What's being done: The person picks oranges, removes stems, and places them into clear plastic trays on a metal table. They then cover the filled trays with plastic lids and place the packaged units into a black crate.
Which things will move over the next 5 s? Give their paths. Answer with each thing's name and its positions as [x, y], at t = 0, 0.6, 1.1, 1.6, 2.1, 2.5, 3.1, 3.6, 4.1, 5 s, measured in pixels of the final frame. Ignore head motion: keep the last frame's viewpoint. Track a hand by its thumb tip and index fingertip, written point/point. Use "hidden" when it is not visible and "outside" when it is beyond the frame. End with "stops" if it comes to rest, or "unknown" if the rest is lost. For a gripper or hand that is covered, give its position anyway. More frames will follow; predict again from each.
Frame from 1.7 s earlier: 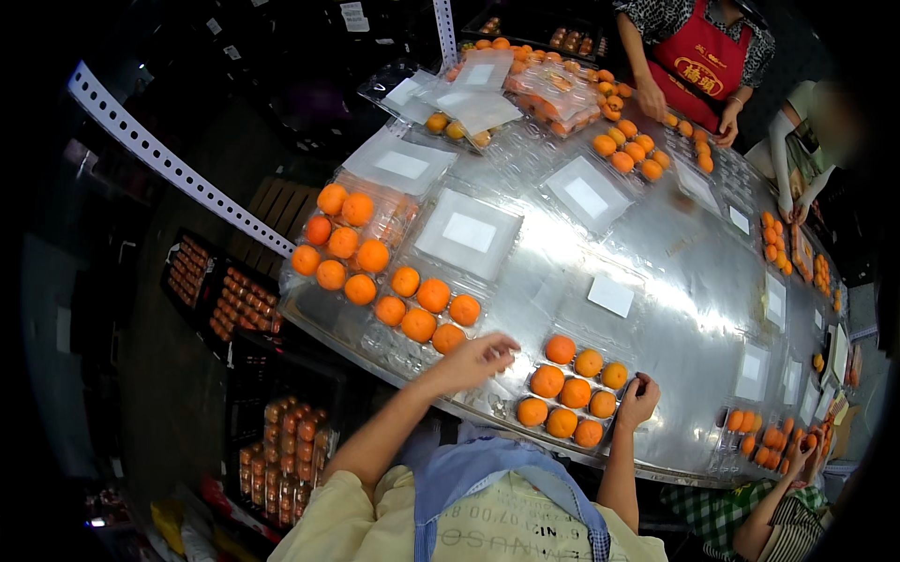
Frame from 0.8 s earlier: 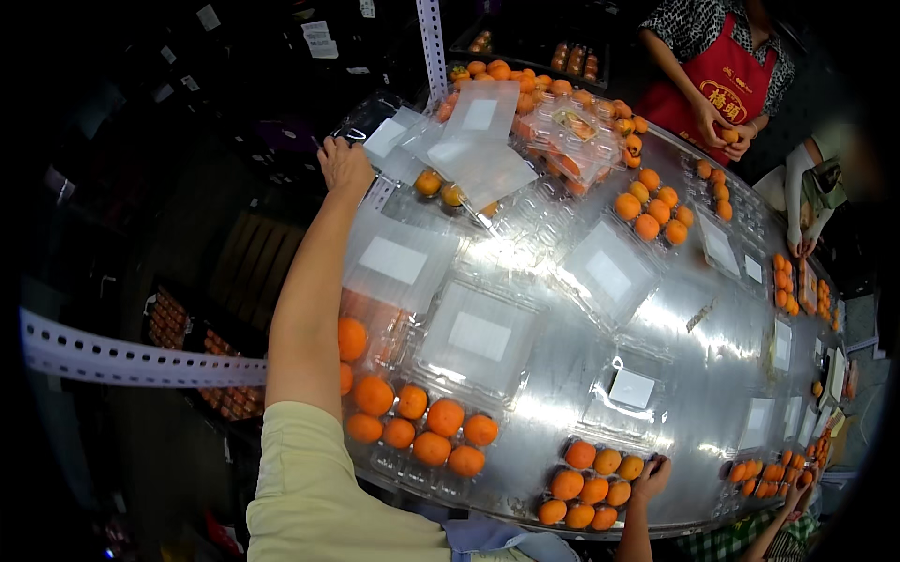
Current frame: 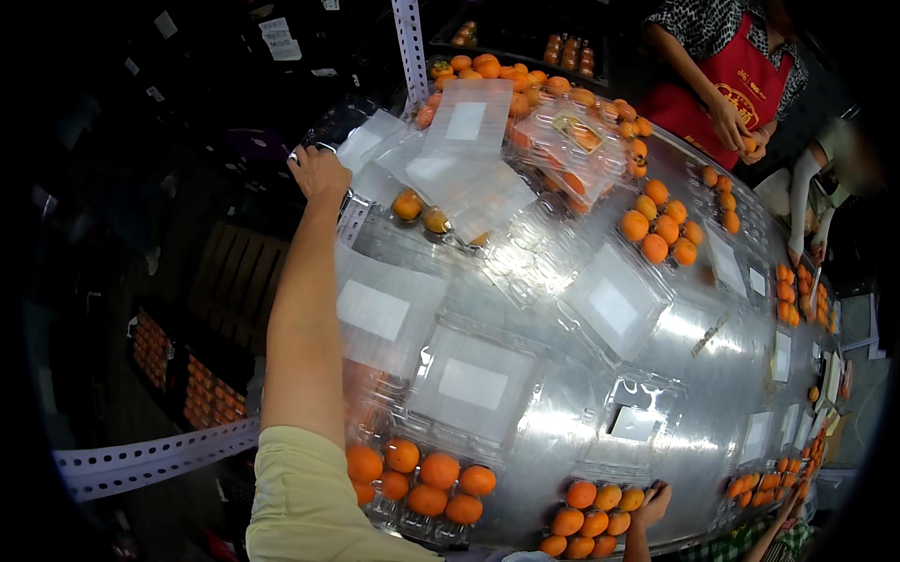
translucent white foam sheet: [371, 150] [481, 255] outside [605, 532] [588, 513] [591, 508] [591, 511] [594, 512] hidden hidden
clear clamshell tray of nine orange fruits: [599, 506] [599, 506] [599, 506] [599, 506] [599, 506] [599, 506] [599, 506] [608, 518] [595, 522] [608, 481]
left hand: [331, 165]/[323, 158] [401, 241]/[422, 244] [608, 556]/[603, 550] [597, 520]/[593, 521] [568, 499]/[561, 492] [597, 524]/[603, 501] [596, 527]/[605, 498] [597, 529]/[607, 500] [505, 546]/[502, 533] [575, 499]/[571, 497]
right hand: [656, 490]/[658, 488] [660, 475]/[660, 474] [667, 514]/[621, 499] [642, 516]/[627, 509] [626, 511]/[620, 508] [621, 507]/[617, 506] [651, 475]/[652, 463] [700, 446]/[663, 440] [631, 521]/[642, 501] [634, 494]/[631, 485]

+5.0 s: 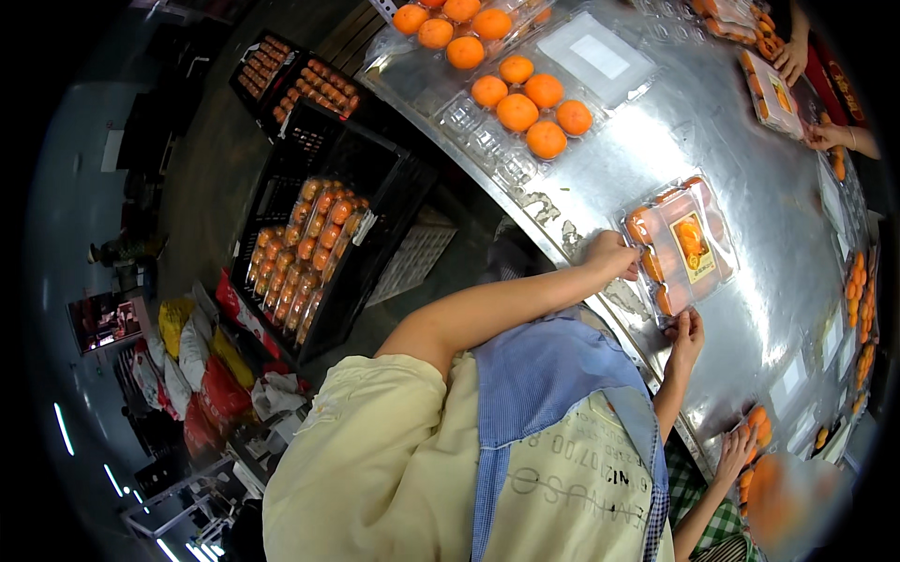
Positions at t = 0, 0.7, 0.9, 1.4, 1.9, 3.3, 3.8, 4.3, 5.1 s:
clear clamshell tray of nine orange fruits: [679, 247] [675, 242] [674, 241] [693, 240] [630, 238] [579, 232] [398, 188] [281, 178] [312, 201]
left hand: [639, 253]/[632, 257] [648, 283]/[641, 288] [647, 283]/[642, 286] [628, 214]/[603, 196] [624, 203]/[655, 215] [487, 180]/[539, 184] [321, 205]/[355, 185] [284, 243]/[297, 229] [314, 314]/[310, 314]
right hand: [686, 311]/[684, 307] [681, 308]/[678, 302] [679, 308]/[676, 302] [709, 306]/[716, 298] [571, 304]/[579, 291] [676, 286]/[668, 271] [402, 245]/[441, 207] [274, 186]/[286, 155] [316, 194]/[301, 191]

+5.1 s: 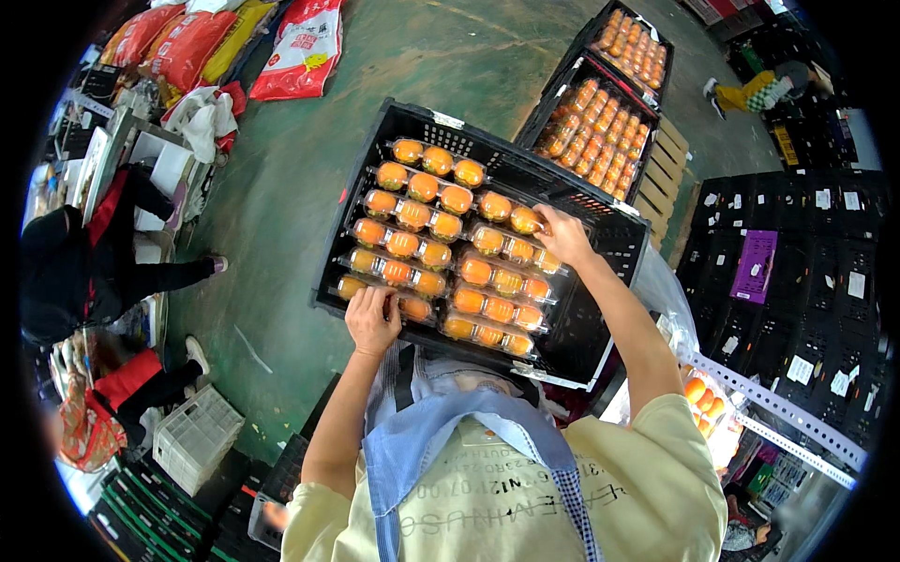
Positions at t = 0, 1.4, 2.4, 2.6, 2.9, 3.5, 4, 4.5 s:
clear labelled clamshell pack of orange fruits: hidden hidden [363, 525] [363, 525] [363, 525] [366, 527] outside outside
left hand: [391, 297]/[390, 293] [394, 299]/[394, 301] [521, 338]/[522, 342] [545, 414]/[544, 417] [506, 488]/[504, 491] [490, 507]/[487, 508] [488, 510]/[484, 511] [516, 528]/[514, 530]
right hand: [535, 239]/[535, 211] [504, 203]/[507, 202] [501, 489]/[507, 487] [472, 530]/[478, 531] [393, 554]/[394, 555] [360, 519]/[360, 528] outside outside

